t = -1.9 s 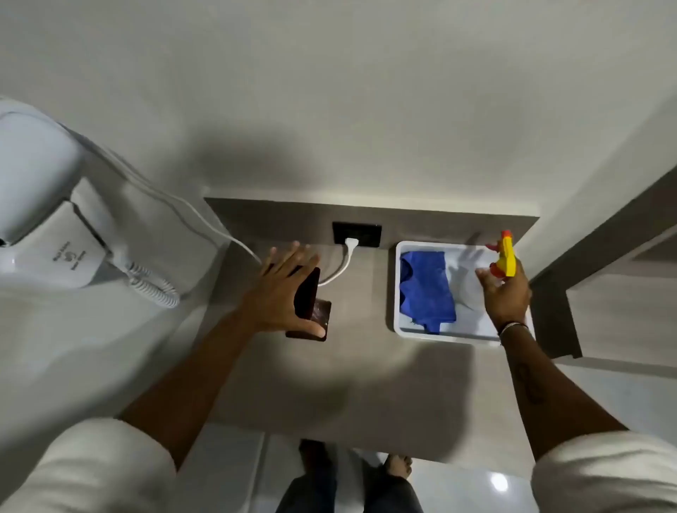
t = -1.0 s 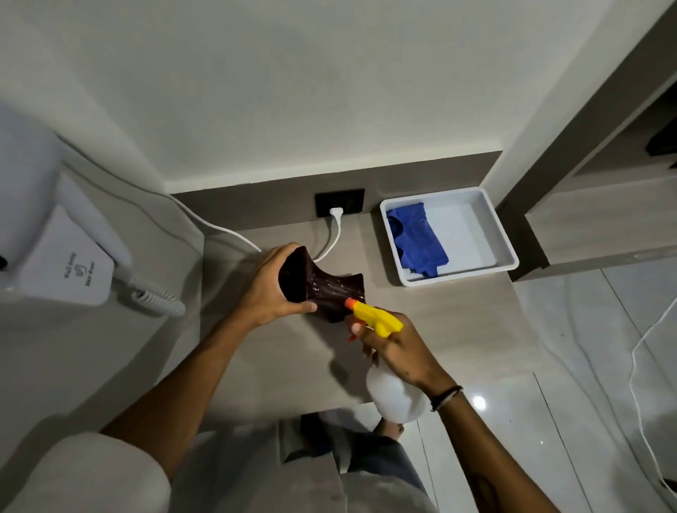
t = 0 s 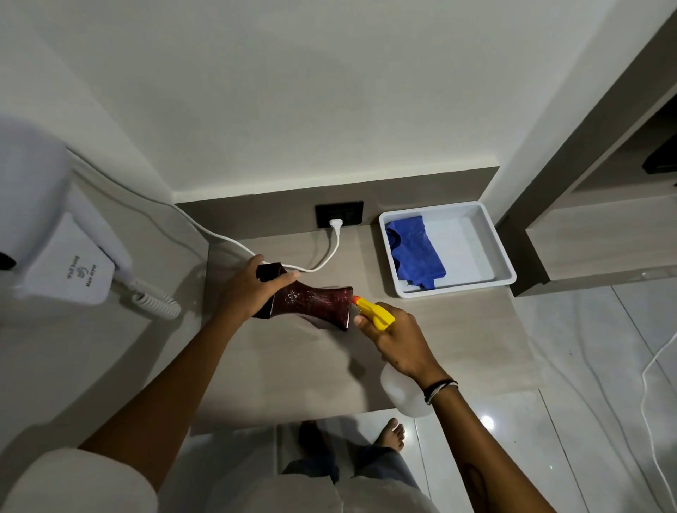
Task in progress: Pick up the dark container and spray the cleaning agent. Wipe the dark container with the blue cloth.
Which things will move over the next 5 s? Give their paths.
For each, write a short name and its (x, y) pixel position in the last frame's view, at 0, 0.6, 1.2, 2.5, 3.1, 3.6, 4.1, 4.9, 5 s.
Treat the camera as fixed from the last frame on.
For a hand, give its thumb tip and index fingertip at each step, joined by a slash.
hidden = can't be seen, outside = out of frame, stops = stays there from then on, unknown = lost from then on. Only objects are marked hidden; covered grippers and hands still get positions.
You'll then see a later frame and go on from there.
dark maroon flared container: (304, 299) (308, 297) (310, 303) (308, 303) (298, 312) (317, 305) (322, 305) stops
white spray bottle with yellow trigger head: (396, 362) (374, 354) (392, 361) (390, 359) (389, 363) (471, 264) (466, 225) stops
left hand: (297, 272)/(269, 259) (300, 325)/(282, 267) (306, 300)/(283, 281) (309, 290)/(273, 282) (302, 277)/(264, 295) (333, 318)/(302, 264) (332, 332)/(312, 272) (346, 324)/(313, 266) (345, 322)/(314, 262)
right hand: (357, 314)/(365, 323) (330, 309)/(336, 307) (353, 313)/(364, 320) (344, 325)/(353, 324) (341, 328)/(351, 326) (461, 226)/(468, 222) (464, 203)/(471, 196) (405, 257)/(409, 227) (404, 260)/(409, 230)

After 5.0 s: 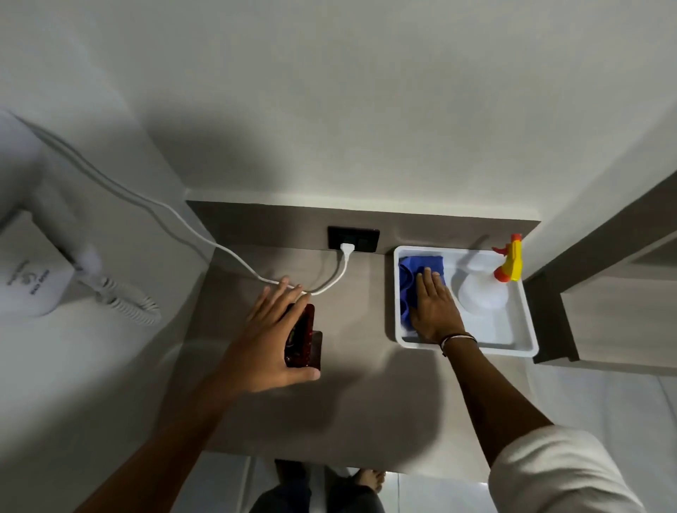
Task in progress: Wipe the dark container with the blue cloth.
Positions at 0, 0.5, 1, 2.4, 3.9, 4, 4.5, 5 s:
dark maroon flared container: (304, 340) (304, 340) (297, 341) (285, 342) (287, 349) (320, 367) (284, 348) (290, 353)
blue cloth: (415, 286) (415, 286) (441, 289) (328, 345) (319, 351) (282, 338) (302, 349) (345, 349)
left hand: (324, 370)/(306, 293) (316, 368)/(305, 291) (290, 363)/(288, 295) (278, 368)/(288, 302) (271, 376)/(280, 313) (273, 372)/(281, 318) (271, 375)/(279, 320) (265, 380)/(273, 315)
right hand: (411, 304)/(425, 271) (404, 305)/(413, 276) (454, 301)/(451, 279) (325, 383)/(337, 334) (325, 376)/(338, 330) (285, 389)/(292, 338) (300, 392)/(310, 341) (333, 382)/(338, 342)

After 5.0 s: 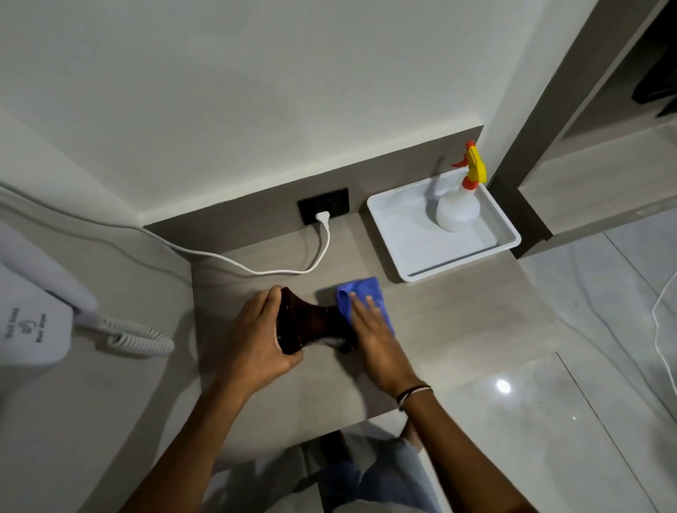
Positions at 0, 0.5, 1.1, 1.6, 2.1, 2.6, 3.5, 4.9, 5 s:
dark maroon flared container: (315, 322) (319, 313) (324, 313) (318, 313) (312, 311) (317, 306) (320, 311) (317, 311) (328, 309)
blue cloth: (363, 299) (375, 328) (372, 306) (356, 300) (351, 300) (379, 320) (368, 300) (351, 293) (363, 293)
left hand: (302, 356)/(284, 294) (316, 314)/(266, 258) (289, 343)/(279, 275) (298, 357)/(285, 290) (299, 349)/(280, 283) (297, 345)/(267, 283) (295, 347)/(277, 279) (302, 348)/(292, 277) (318, 347)/(297, 273)
right hand: (363, 334)/(353, 297) (378, 322)/(362, 308) (383, 317)/(377, 287) (356, 340)/(349, 292) (339, 332)/(336, 290) (391, 321)/(375, 298) (381, 305)/(370, 278) (344, 324)/(343, 289) (367, 320)/(362, 286)

